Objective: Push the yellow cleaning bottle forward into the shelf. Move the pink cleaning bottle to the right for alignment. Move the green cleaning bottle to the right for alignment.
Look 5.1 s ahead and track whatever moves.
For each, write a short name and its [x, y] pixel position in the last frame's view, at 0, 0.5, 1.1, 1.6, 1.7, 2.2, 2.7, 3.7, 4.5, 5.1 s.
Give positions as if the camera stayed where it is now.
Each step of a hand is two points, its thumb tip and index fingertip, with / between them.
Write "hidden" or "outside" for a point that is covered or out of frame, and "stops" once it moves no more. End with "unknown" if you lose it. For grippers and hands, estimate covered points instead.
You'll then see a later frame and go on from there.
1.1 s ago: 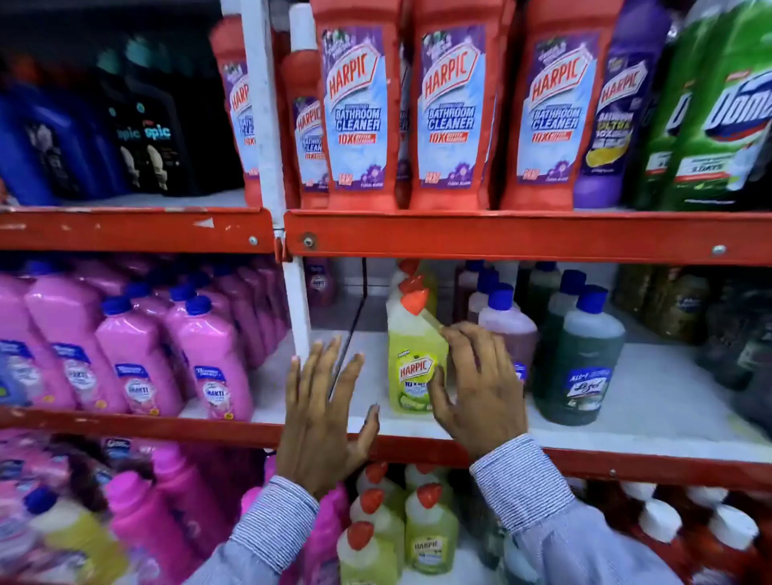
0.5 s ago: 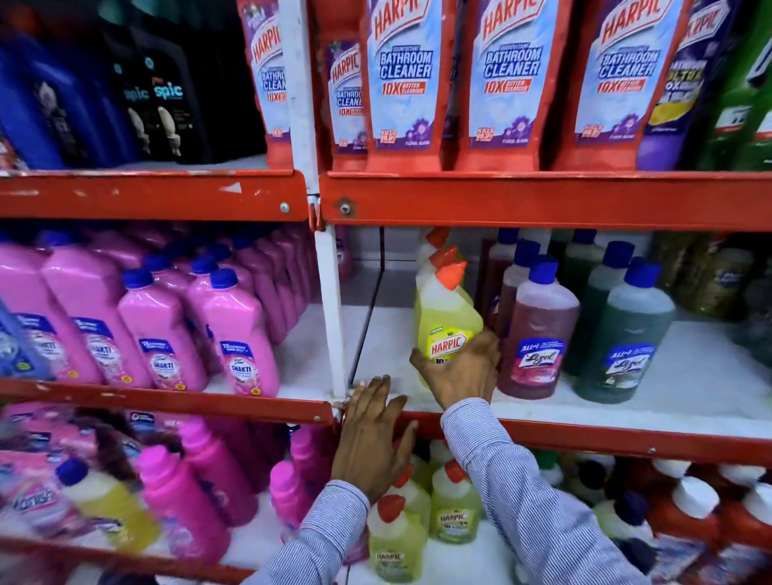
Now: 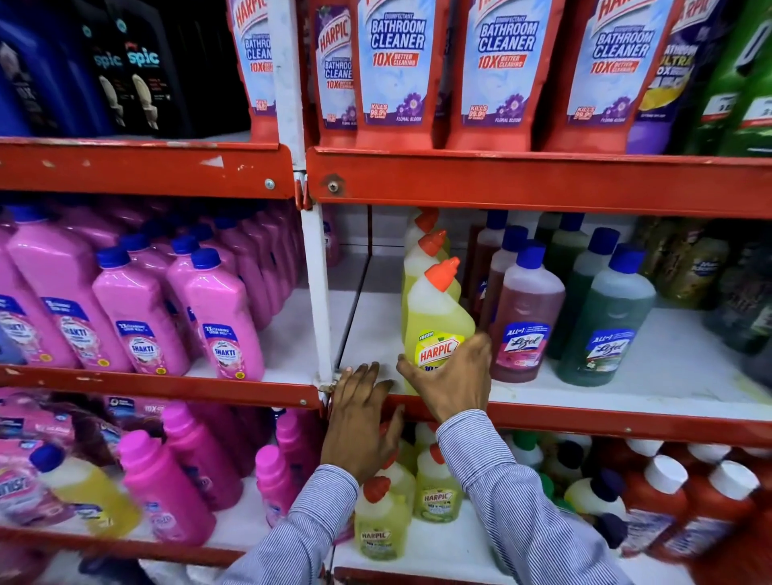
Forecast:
pink Lizol bottle: [523, 317] [523, 317] [526, 318] [535, 334] stops
green Lizol bottle: [607, 320] [607, 320] [607, 320] [607, 320] [607, 320] [610, 317] [623, 335] [630, 344] stops
left hand: [399, 413]/[389, 389] [403, 411]/[391, 392] [424, 406]/[398, 388] [423, 407]/[396, 388] [423, 407]/[397, 388] [423, 408]/[396, 391] [421, 411]/[394, 396] [433, 387]/[414, 359] [423, 398]/[413, 367] [519, 385]/[502, 363]
right hand: [399, 358]/[461, 343] [446, 369]/[484, 346] [486, 359]/[547, 350] [493, 377]/[554, 367] [495, 380]/[556, 366] [559, 360]/[629, 345] [573, 368]/[644, 359] [467, 400]/[467, 365] [460, 403]/[454, 357] [549, 408]/[549, 367]

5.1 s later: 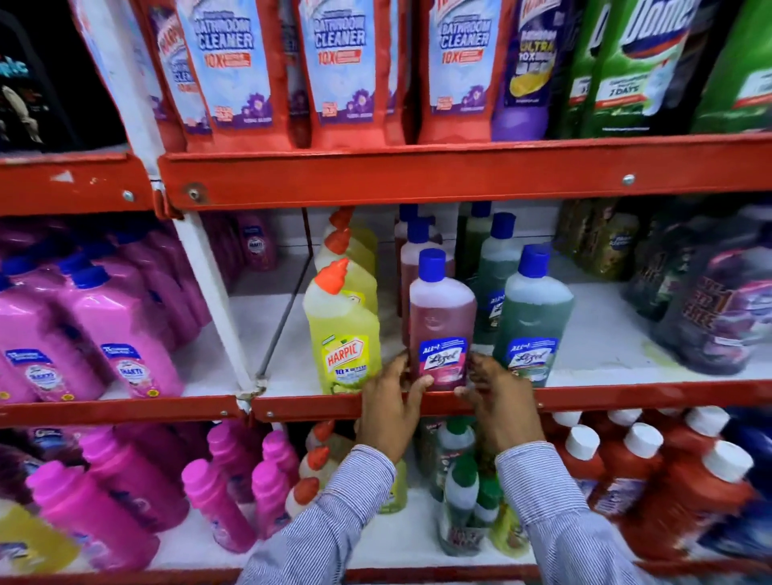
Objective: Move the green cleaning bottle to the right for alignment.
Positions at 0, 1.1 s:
left hand: [428, 373]/[416, 353] [513, 372]/[499, 348]
right hand: [462, 392]/[461, 352] [549, 386]/[544, 351]

